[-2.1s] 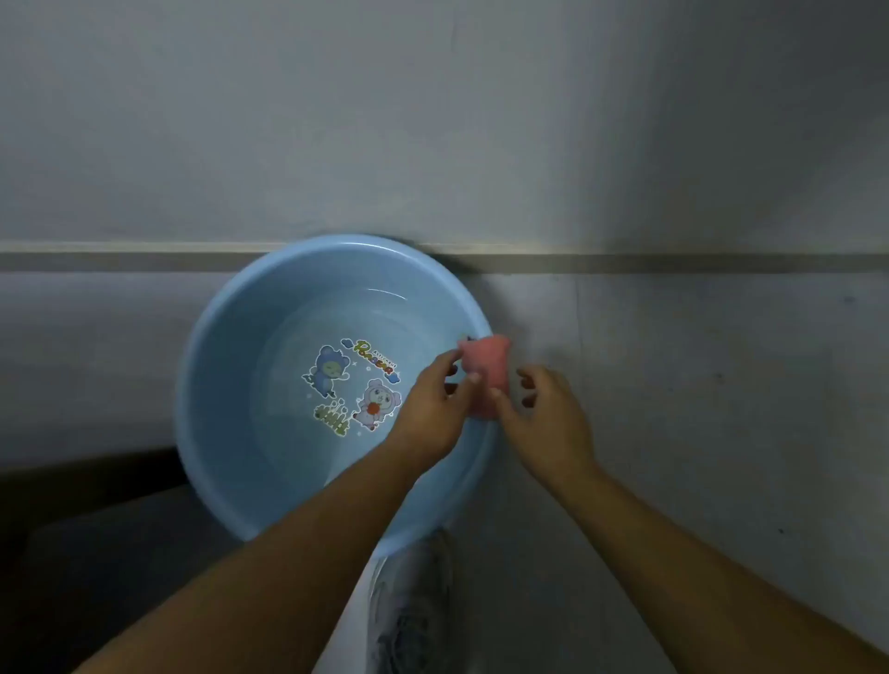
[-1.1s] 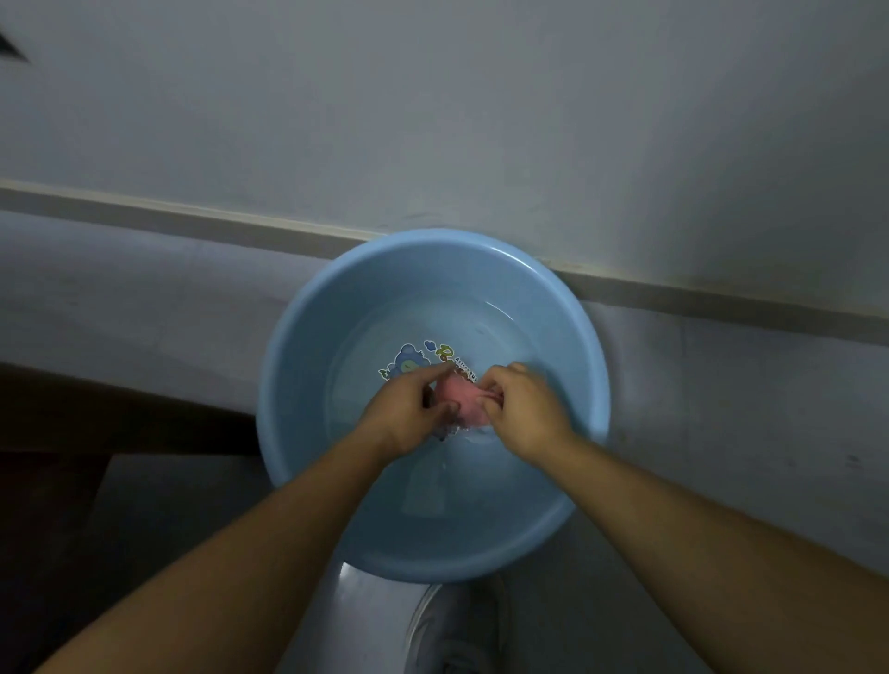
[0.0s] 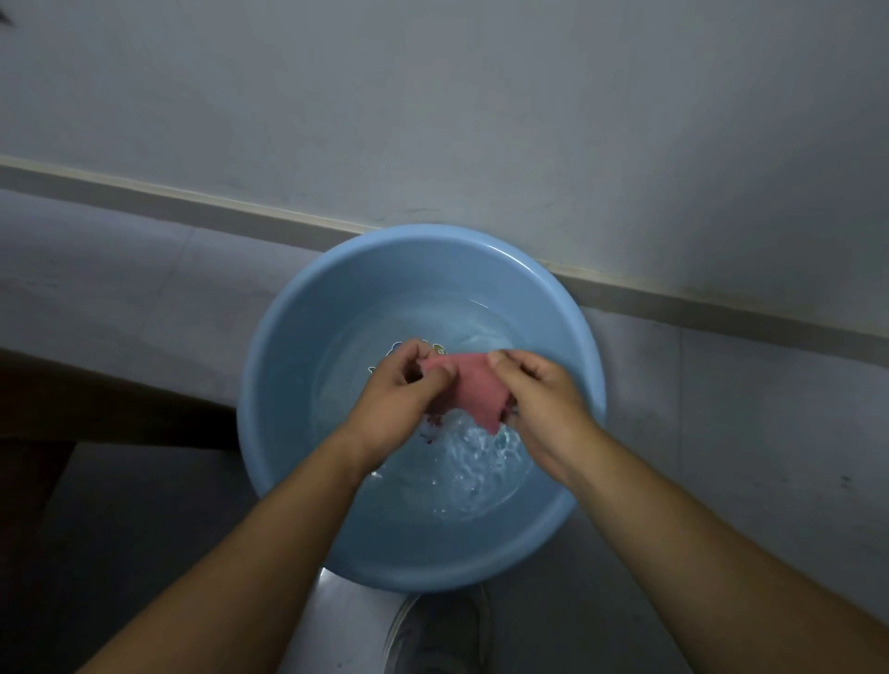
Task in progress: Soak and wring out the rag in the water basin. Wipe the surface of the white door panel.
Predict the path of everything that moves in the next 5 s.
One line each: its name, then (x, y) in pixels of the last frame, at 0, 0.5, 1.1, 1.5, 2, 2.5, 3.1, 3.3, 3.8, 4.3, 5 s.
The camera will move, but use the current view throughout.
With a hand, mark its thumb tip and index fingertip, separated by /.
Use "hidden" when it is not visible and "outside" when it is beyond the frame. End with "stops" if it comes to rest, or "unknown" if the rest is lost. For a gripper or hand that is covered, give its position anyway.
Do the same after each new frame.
pink rag: (469, 386) (464, 401) (459, 417) (465, 420) (473, 424) (679, 397) hidden hidden hidden hidden hidden
left hand: (456, 368)/(443, 377) (445, 356)/(449, 393) (437, 371)/(441, 404) (449, 368)/(467, 411) (462, 352)/(469, 403) (605, 246)/(600, 306) unknown
right hand: (486, 357)/(480, 364) (460, 360)/(450, 388) (461, 376)/(463, 400) (467, 372)/(442, 393) (471, 372)/(467, 403) (731, 281)/(643, 370) unknown

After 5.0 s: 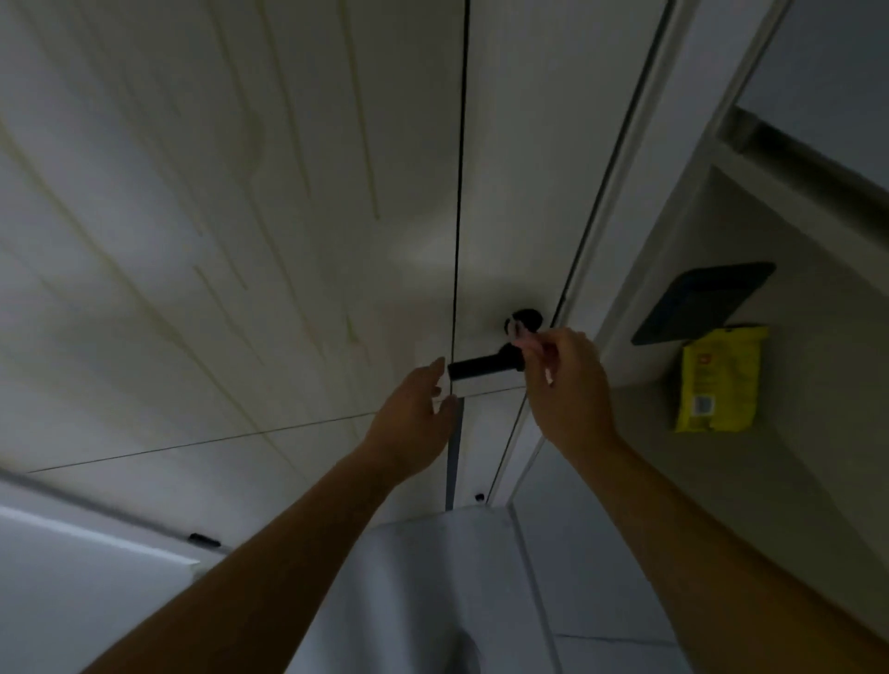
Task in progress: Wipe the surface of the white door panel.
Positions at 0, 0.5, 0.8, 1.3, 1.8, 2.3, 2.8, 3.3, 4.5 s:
pink rag: (531, 342) (523, 345) (534, 334) (525, 376) (471, 395) (574, 334) hidden hidden hidden
left hand: (454, 393)/(440, 354) (456, 383)/(460, 355) (458, 371)/(461, 358) (458, 367)/(455, 365) (458, 366)/(434, 364) (442, 341)/(429, 349) unknown
right hand: (525, 348)/(529, 354) (512, 374)/(503, 341) (535, 341)/(523, 329) (534, 365)/(523, 346) (481, 384)/(463, 368) (587, 331)/(569, 328) unknown

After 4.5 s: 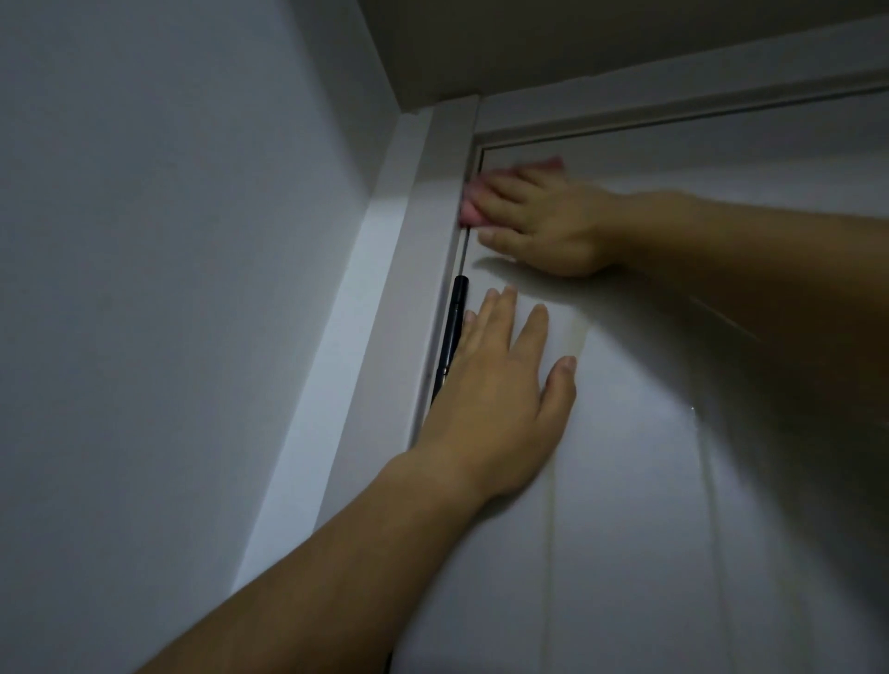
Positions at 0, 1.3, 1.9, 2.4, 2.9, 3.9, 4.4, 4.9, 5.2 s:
pink rag: (503, 192) (570, 202) (625, 148) (677, 170) (698, 171) (825, 166) outside outside outside
left hand: (567, 353)/(541, 291) (565, 336)/(542, 278) (607, 301)/(584, 246) (610, 296)/(586, 251) (683, 293)/(635, 228) (733, 274)/(692, 224) (822, 275)/(762, 220) outside/(813, 219) outside
right hand: (479, 238)/(471, 182) (562, 237)/(541, 186) (588, 184)/(587, 135) (653, 218)/(637, 171) (681, 222)/(664, 154) (795, 221)/(776, 148) (880, 213)/(846, 140) outside outside

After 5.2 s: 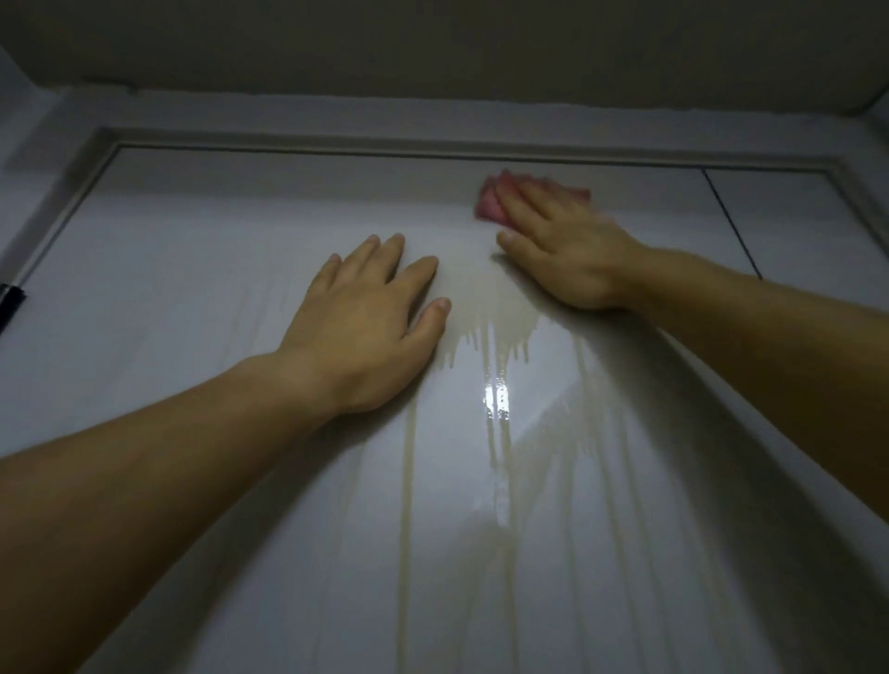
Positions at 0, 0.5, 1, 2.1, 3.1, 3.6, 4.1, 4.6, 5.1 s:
pink rag: (521, 197) (594, 182) (613, 209) (811, 191) (849, 300) (791, 237) (741, 264) (708, 310) (654, 257)
left hand: (443, 295)/(430, 248) (445, 295)/(429, 254) (521, 308)/(506, 264) (767, 348)/(703, 286) (727, 374)/(663, 308) (739, 378)/(668, 308) (649, 379)/(586, 314) (630, 382)/(587, 306) (549, 382)/(505, 337)
right hand: (500, 232)/(502, 177) (564, 208)/(576, 162) (586, 245)/(596, 187) (775, 207)/(788, 169) (820, 336)/(821, 269) (755, 266)/(767, 213) (700, 314)/(705, 245) (688, 371)/(675, 285) (629, 300)/(624, 234)

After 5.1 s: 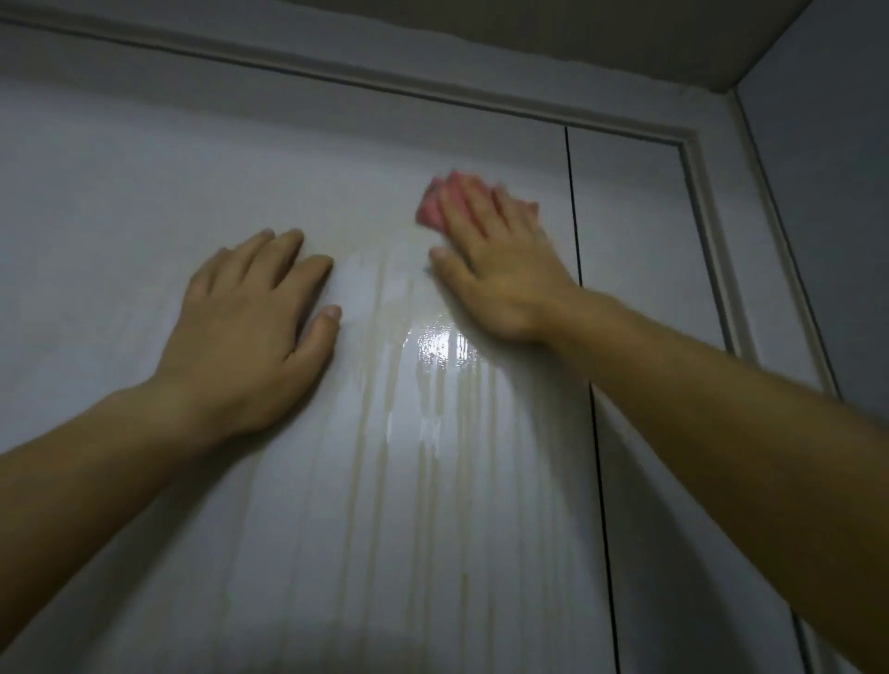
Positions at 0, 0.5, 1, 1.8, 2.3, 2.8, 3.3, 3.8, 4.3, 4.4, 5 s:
pink rag: (469, 206) (445, 182) (351, 240) (214, 220) (142, 231) (113, 159) (13, 141) outside outside outside outside
left hand: (329, 311)/(319, 268) (327, 310)/(321, 256) (211, 296)/(215, 239) (48, 291)/(97, 229) outside/(10, 229) outside outside outside outside outside outside
right hand: (436, 244)/(451, 179) (397, 219)/(418, 159) (310, 295)/(323, 215) (165, 281)/(210, 194) (102, 296)/(137, 204) (57, 204)/(112, 137) outside outside outside outside outside

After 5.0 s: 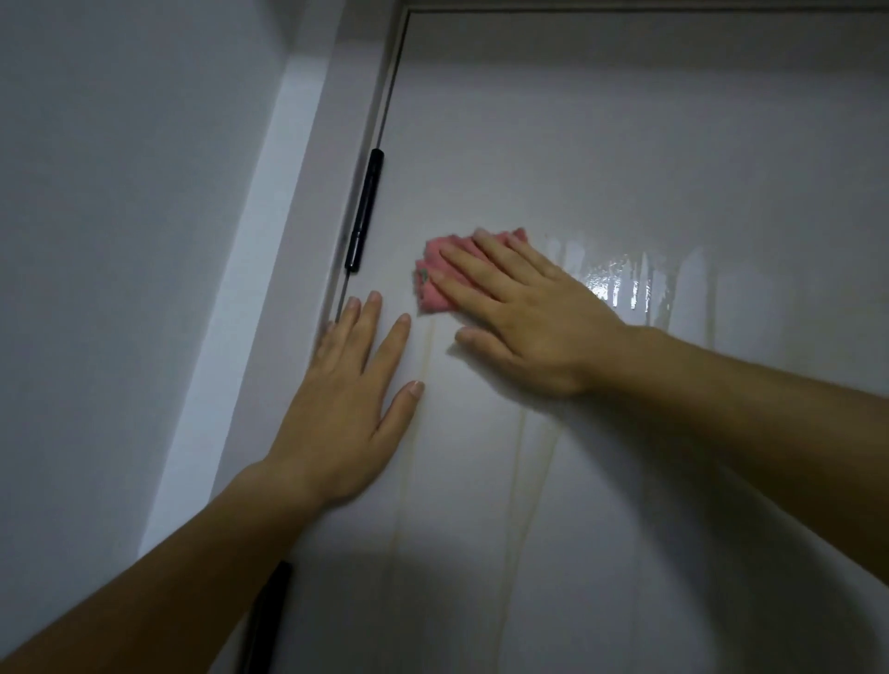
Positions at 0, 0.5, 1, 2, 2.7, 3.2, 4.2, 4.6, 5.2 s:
pink rag: (464, 270) (588, 190) (672, 208) (874, 265) outside outside outside outside outside
left hand: (415, 381)/(401, 306) (475, 360)/(454, 296) (598, 359)/(578, 286) (774, 373)/(733, 309) outside outside outside outside outside
right hand: (456, 330)/(439, 259) (563, 244)/(564, 177) (646, 262)/(646, 191) (863, 331)/(851, 250) outside outside outside outside outside

